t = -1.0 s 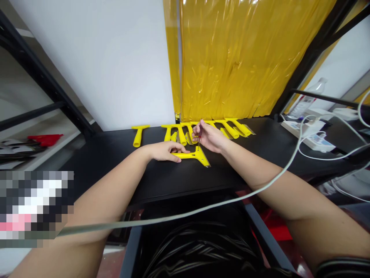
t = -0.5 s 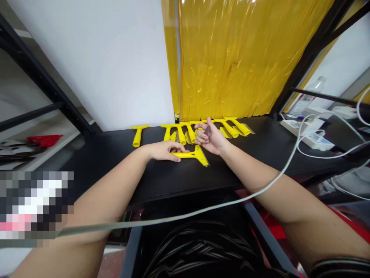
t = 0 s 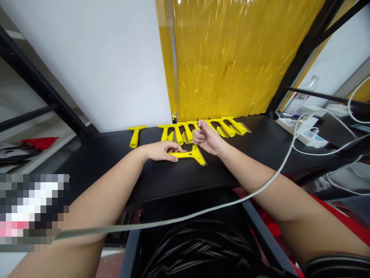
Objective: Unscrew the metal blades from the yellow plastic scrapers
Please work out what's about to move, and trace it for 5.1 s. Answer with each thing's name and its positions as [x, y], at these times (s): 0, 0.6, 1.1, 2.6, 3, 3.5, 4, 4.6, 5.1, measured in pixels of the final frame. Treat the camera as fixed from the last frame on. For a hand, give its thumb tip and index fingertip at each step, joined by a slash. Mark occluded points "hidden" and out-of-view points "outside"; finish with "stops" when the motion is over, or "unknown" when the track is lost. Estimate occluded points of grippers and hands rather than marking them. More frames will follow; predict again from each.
yellow plastic scraper: [186, 154] [183, 151] [182, 150] [185, 146] [185, 147] [177, 140] stops
small screwdriver: [197, 137] [209, 130] [210, 133] hidden hidden [212, 141] [215, 146] [217, 153] [222, 156]
metal scraper blade: [202, 155] [201, 149] [201, 149] [202, 146] [203, 146] [202, 148] [200, 152] stops
small yellow clamp plate: [198, 155] [198, 149] [197, 149] [198, 145] [199, 145] [198, 149] [196, 153] stops
left hand: [178, 161]/[185, 154] [177, 157]/[184, 150] [174, 155]/[181, 149] [178, 153]/[183, 144] [178, 154]/[183, 147] [172, 149]/[176, 141] stops
right hand: [201, 119]/[200, 128] [213, 110]/[207, 123] [200, 130]/[204, 136] [202, 148]/[201, 145] [203, 149]/[203, 148] [203, 150]/[205, 149] [203, 154]/[203, 154] [201, 155]/[201, 152] [201, 156]/[201, 152]

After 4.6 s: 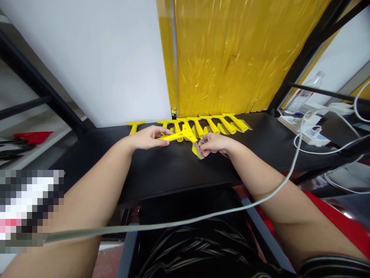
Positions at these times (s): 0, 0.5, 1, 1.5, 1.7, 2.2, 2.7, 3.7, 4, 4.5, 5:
yellow plastic scraper: [175, 137] [175, 137] [173, 145] [165, 154] [164, 154] [160, 154] [160, 154] [150, 162] [160, 150] [189, 141] [193, 151]
small screwdriver: [217, 150] [222, 154] [206, 142] [205, 144] [205, 144] [205, 145] [205, 145] hidden hidden [210, 151] [214, 155]
metal scraper blade: [198, 151] [198, 151] [200, 153] [201, 155] [201, 156] [200, 158] [200, 158] [186, 160] stops
small yellow clamp plate: [195, 151] [195, 151] [197, 153] [196, 153] [196, 153] [196, 158] [196, 159] [182, 158] stops
left hand: [169, 145]/[174, 137] [169, 145]/[174, 137] [166, 151]/[171, 146] [158, 159]/[165, 155] [164, 158]/[168, 152] [194, 161]/[199, 158] [191, 156]/[196, 156] [152, 167]/[159, 160] [170, 154]/[173, 145] [197, 130]/[195, 128] [196, 138]/[199, 138]
right hand: [200, 152]/[200, 149] [200, 153]/[200, 148] [197, 151]/[197, 145] [197, 154]/[194, 148] [197, 154]/[194, 149] [198, 155]/[194, 150] [198, 156]/[194, 150] [187, 155]/[185, 154] [185, 140]/[185, 141] [194, 125]/[191, 130] [195, 134]/[193, 138]

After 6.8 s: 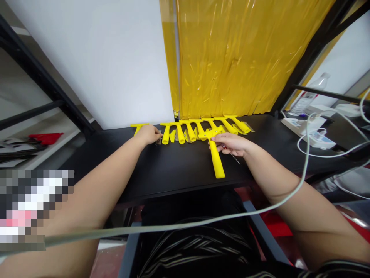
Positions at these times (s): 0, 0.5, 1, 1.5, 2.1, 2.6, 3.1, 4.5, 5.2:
yellow plastic scraper: [215, 152] [206, 146] [193, 136] [191, 139] [195, 140] [198, 142] [205, 135] [204, 136] [202, 133]
small screwdriver: [232, 155] [227, 148] hidden hidden hidden hidden hidden hidden hidden
left hand: [162, 138]/[159, 139] [159, 129]/[163, 126] [170, 126]/[187, 131] [177, 131]/[188, 130] [184, 133]/[191, 132] [191, 139]/[192, 139] [184, 159]/[190, 155] [157, 137]/[160, 136] [183, 142]/[184, 141]
right hand: [210, 140]/[211, 144] [200, 134]/[203, 138] [187, 138]/[189, 136] [189, 143]/[189, 137] [195, 146]/[195, 140] [197, 148]/[197, 143] [205, 141]/[206, 136] [203, 142]/[205, 137] [196, 127]/[199, 129]

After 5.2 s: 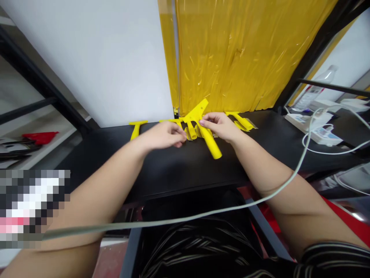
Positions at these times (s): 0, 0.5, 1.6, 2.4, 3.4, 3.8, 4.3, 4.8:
yellow plastic scraper: [204, 131] [174, 125] [151, 131] [153, 131] stops
yellow plastic scraper: [136, 130] [136, 130] [136, 130] [136, 130] [124, 117] [165, 102] [192, 131] [192, 156]
small screwdriver: hidden [220, 143] [231, 135] [254, 108] [252, 113] [251, 114] [239, 118] [221, 126]
left hand: [184, 140]/[184, 139] [181, 132]/[173, 126] [155, 132]/[152, 134] [154, 132]/[153, 129] [131, 123]/[125, 118] [156, 111]/[163, 115] [182, 143]/[183, 141] [185, 162]/[191, 153]
right hand: [198, 125]/[200, 126] [198, 124]/[202, 122] [214, 121]/[219, 117] [243, 111]/[245, 109] unknown

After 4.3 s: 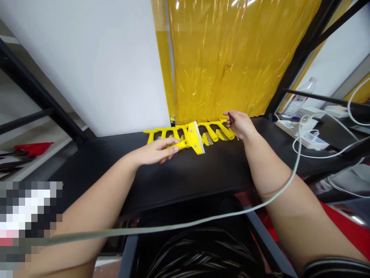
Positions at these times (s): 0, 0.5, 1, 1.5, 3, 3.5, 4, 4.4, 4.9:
yellow plastic scraper: [181, 145] [185, 166] stops
small screwdriver: [233, 125] [216, 133] [197, 142] stops
left hand: [178, 152]/[180, 150] [182, 170]/[188, 161] [187, 168]/[191, 166] [187, 169]/[188, 167] [187, 169]/[190, 165] stops
right hand: [227, 110]/[226, 114] [212, 117]/[212, 120] [194, 138]/[202, 132] [193, 138]/[202, 133] [193, 126]/[193, 132] [193, 127]/[196, 132] [193, 127]/[193, 135] stops

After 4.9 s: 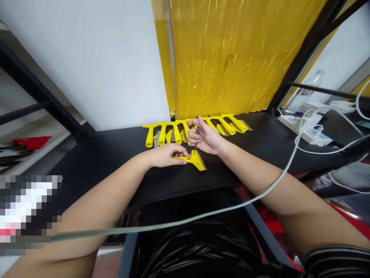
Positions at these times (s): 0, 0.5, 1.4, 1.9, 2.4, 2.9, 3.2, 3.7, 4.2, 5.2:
small screwdriver: [196, 136] [196, 137] [195, 137] [195, 138] [209, 145] [202, 152] stops
right hand: [193, 119]/[192, 128] [193, 122]/[194, 128] [194, 121]/[196, 127] [193, 122]/[196, 129] [215, 122]/[215, 130] [205, 135]/[209, 140] [199, 145]/[201, 145] [204, 142]/[194, 143] [206, 134]/[205, 145] [207, 132]/[206, 140]

